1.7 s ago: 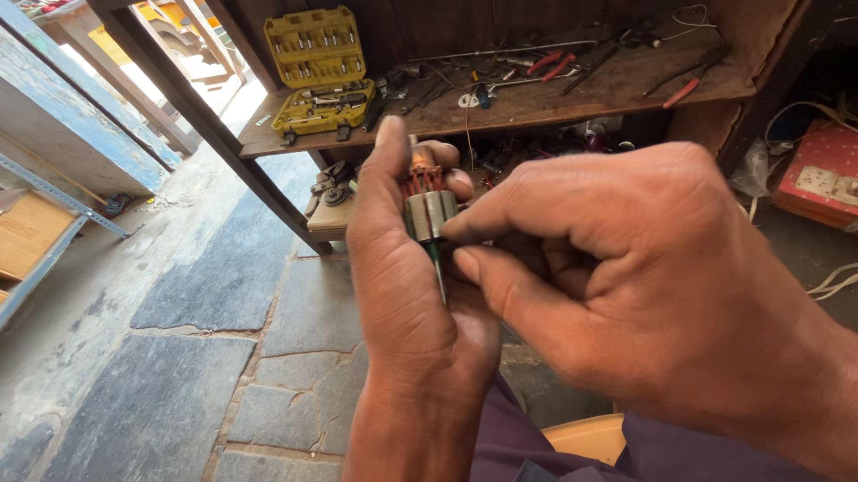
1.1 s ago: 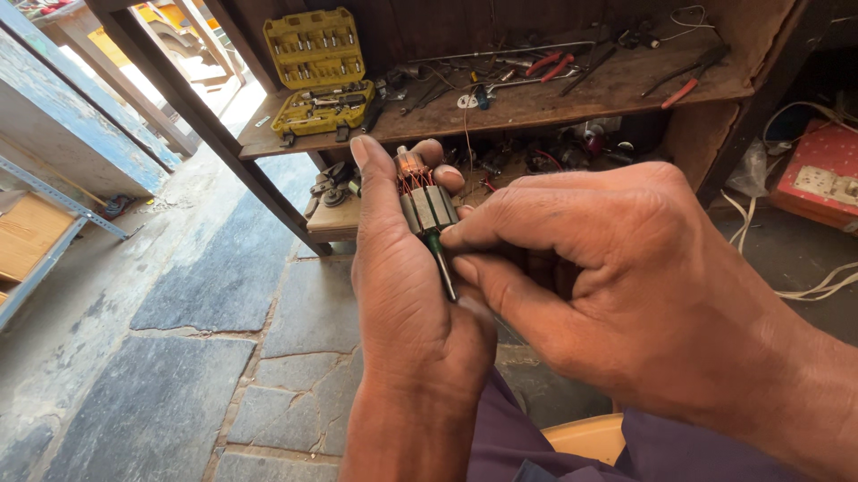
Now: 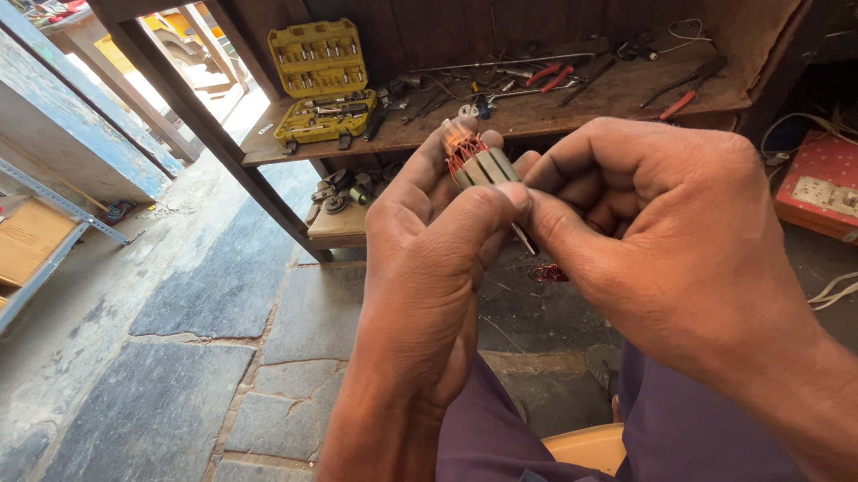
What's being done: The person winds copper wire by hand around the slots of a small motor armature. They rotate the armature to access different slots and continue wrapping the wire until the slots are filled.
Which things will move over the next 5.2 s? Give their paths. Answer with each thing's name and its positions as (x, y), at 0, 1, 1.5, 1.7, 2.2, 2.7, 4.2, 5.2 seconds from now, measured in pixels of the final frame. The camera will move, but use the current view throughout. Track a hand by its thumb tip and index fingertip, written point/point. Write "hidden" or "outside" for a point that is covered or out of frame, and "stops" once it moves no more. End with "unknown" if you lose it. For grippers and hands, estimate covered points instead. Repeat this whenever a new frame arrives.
small motor armature: (484, 171) (474, 167) (427, 137) (401, 130) (381, 142) (385, 160) (331, 148) (417, 129)
bundle of copper wire: (551, 273) (522, 263) (509, 259) (516, 239) (516, 164) (540, 196) (637, 176) (586, 230)
left hand: (506, 190)/(488, 132) (481, 188)/(462, 111) (419, 160)/(413, 88) (390, 157)/(384, 78) (370, 159)/(356, 93) (382, 168)/(369, 118) (336, 160)/(308, 106) (429, 162)/(387, 67)
right hand: (525, 198)/(524, 191) (515, 223)/(525, 210) (487, 272)/(491, 228) (498, 263)/(487, 232) (535, 182)/(506, 173) (558, 178)/(542, 170) (683, 134)/(657, 164) (516, 177)/(464, 177)

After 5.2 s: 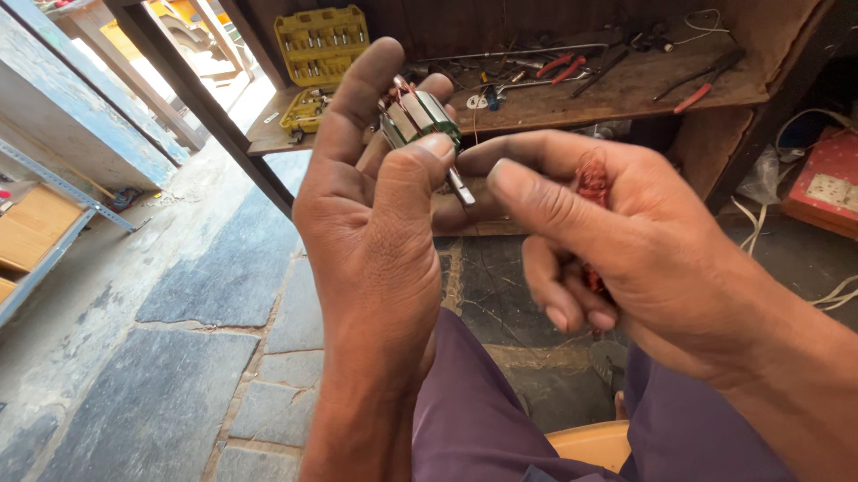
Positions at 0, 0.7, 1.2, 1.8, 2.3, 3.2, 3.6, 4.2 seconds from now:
small motor armature: (418, 122) (440, 143) (465, 152) (503, 168) (514, 164) (516, 202) (504, 160) (488, 135)
bundle of copper wire: (593, 225) (605, 226) (688, 142) (713, 127) (715, 123) (694, 142) (683, 137) (686, 174)
left hand: (431, 155)/(388, 57) (412, 161)/(419, 97) (467, 174)/(449, 98) (526, 189)/(519, 85) (526, 203)/(486, 84) (524, 244)/(507, 96) (520, 193)/(500, 70) (481, 174)/(457, 65)
right hand: (520, 171)/(466, 171) (517, 182)/(486, 187) (533, 130)/(549, 119) (545, 115)/(561, 110) (554, 92)/(566, 87) (564, 125)/(562, 113) (552, 117)/(534, 105) (540, 136)/(526, 117)

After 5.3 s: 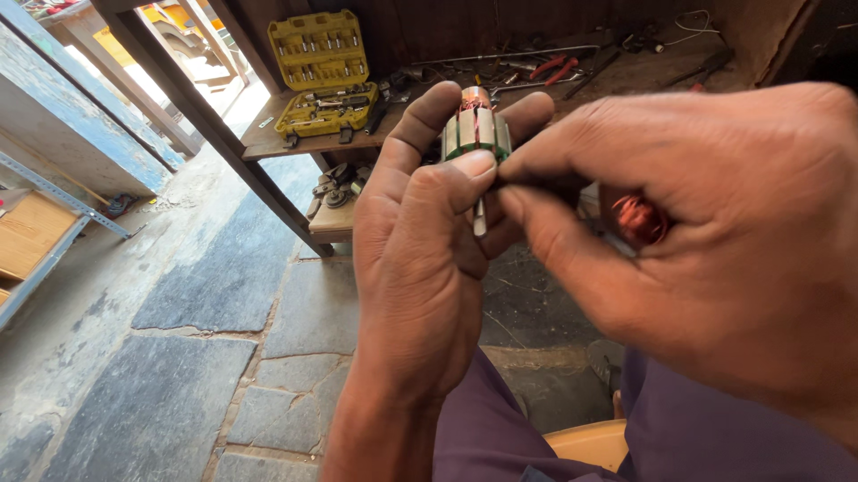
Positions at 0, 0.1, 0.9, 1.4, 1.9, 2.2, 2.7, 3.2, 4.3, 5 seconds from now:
small motor armature: (476, 135) (479, 134) (502, 148) (533, 168) (557, 167) (530, 155) (466, 148) (508, 165) (513, 209) (506, 206)
bundle of copper wire: (639, 220) (667, 186) (730, 118) (730, 113) (808, 74) (811, 78) (782, 105) (804, 89) (739, 143) (668, 199)
left hand: (466, 157)/(459, 80) (470, 163)/(462, 93) (514, 186)/(486, 75) (540, 214)/(521, 94) (557, 224)/(543, 82) (504, 205)/(503, 71) (434, 200)/(442, 68) (530, 174)/(511, 87) (491, 155)/(542, 181) (484, 165)/(524, 191)
right hand: (510, 199)/(506, 170) (525, 163)/(522, 138) (559, 122)/(552, 110) (581, 78)/(570, 75) (604, 68)/(611, 81) (585, 90)/(585, 86) (555, 108)/(558, 97) (574, 95)/(586, 79) (563, 134)/(544, 119) (526, 185)/(516, 167)

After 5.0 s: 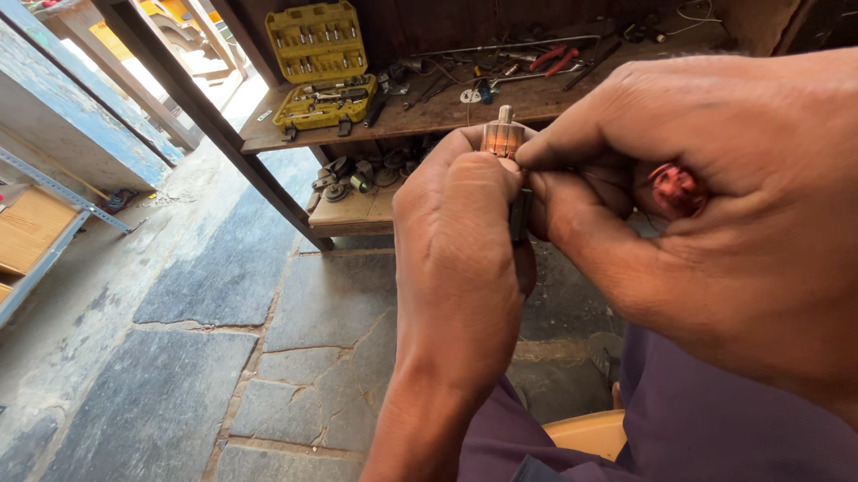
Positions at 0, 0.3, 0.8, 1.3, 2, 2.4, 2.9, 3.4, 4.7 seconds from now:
small motor armature: (509, 198) (503, 184) (486, 182) (496, 208) (475, 201) (473, 199) (460, 188) (443, 179) (460, 188)
bundle of copper wire: (677, 190) (694, 145) (665, 164) (689, 147) (655, 182) (646, 189) (611, 215) (584, 212) (601, 231)
left hand: (488, 156)/(529, 182) (505, 156)/(546, 181) (493, 165)/(514, 202) (469, 161)/(529, 188) (430, 144)/(498, 153) (431, 138)/(496, 151) (393, 114)/(469, 129) (380, 125)/(437, 129) (404, 131)/(462, 125)
right hand: (531, 176)/(521, 158) (544, 146)/(535, 131) (539, 169)/(516, 152) (538, 202)/(533, 183) (524, 196)/(499, 184) (521, 203)/(501, 188) (519, 197)/(488, 187) (501, 232)/(502, 218) (520, 245)/(497, 205)

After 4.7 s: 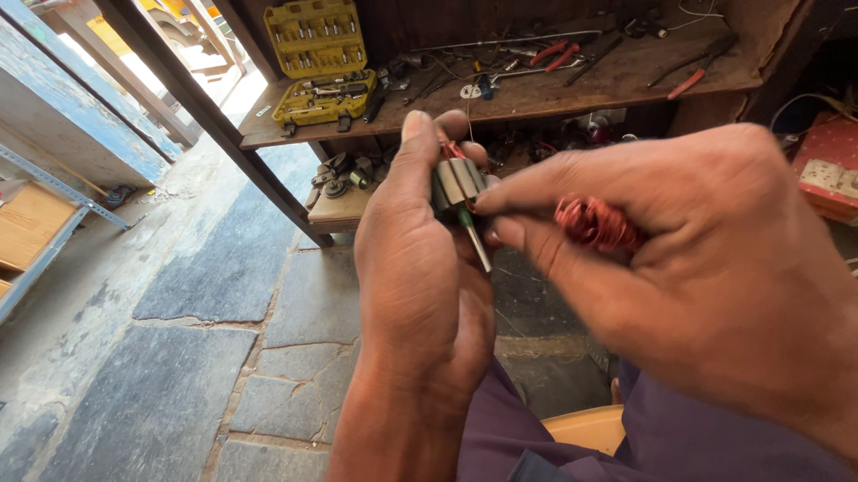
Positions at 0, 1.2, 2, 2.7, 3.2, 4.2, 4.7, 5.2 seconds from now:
small motor armature: (456, 183) (550, 184) (509, 171) (503, 167) (505, 166) (449, 180) (484, 161) (499, 142)
bundle of copper wire: (598, 225) (796, 34) (733, 118) (680, 139) (660, 142) (594, 245) (637, 209) (672, 165)
left hand: (398, 126)/(457, 119) (576, 168)/(595, 122) (519, 157)/(554, 113) (522, 162)/(537, 93) (509, 158)/(541, 104) (399, 120)/(440, 114) (429, 109)/(485, 86) (502, 165)/(487, 71)
right hand: (516, 240)/(493, 200) (662, 11)/(637, 61) (555, 139)/(577, 112) (548, 133)/(579, 126) (552, 121)/(586, 109) (494, 247)/(491, 211) (531, 200)/(535, 171) (547, 152)/(559, 132)

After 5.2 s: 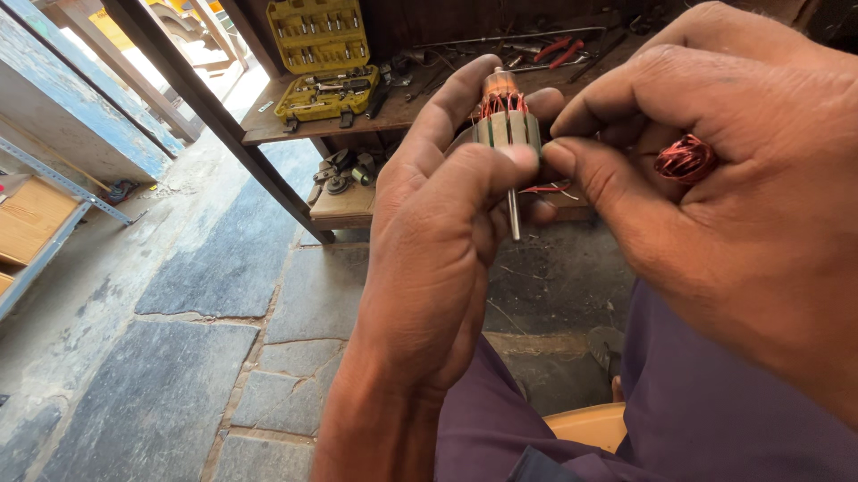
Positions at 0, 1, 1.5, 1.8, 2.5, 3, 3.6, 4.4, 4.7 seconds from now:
small motor armature: (507, 137) (510, 127) (526, 132) (529, 136) (565, 154) (555, 194) (538, 191) (505, 176) (502, 162)
bundle of copper wire: (685, 161) (707, 151) (719, 131) (703, 98) (684, 59) (655, 104) (654, 133) (592, 190) (559, 203)
left hand: (510, 159)/(494, 65) (522, 154)/(497, 65) (541, 159)/(523, 57) (540, 183)/(516, 50) (580, 197)/(528, 31) (544, 156)/(533, 90) (513, 143)/(548, 83) (478, 136)/(489, 90) (446, 133)/(473, 93)
right hand: (556, 147)/(569, 126) (567, 123)/(578, 116) (566, 100)/(577, 102) (583, 79)/(587, 90) (613, 71)/(613, 64) (587, 106)/(588, 97) (586, 135)/(575, 115) (543, 200)/(546, 170) (536, 219)/(535, 184)

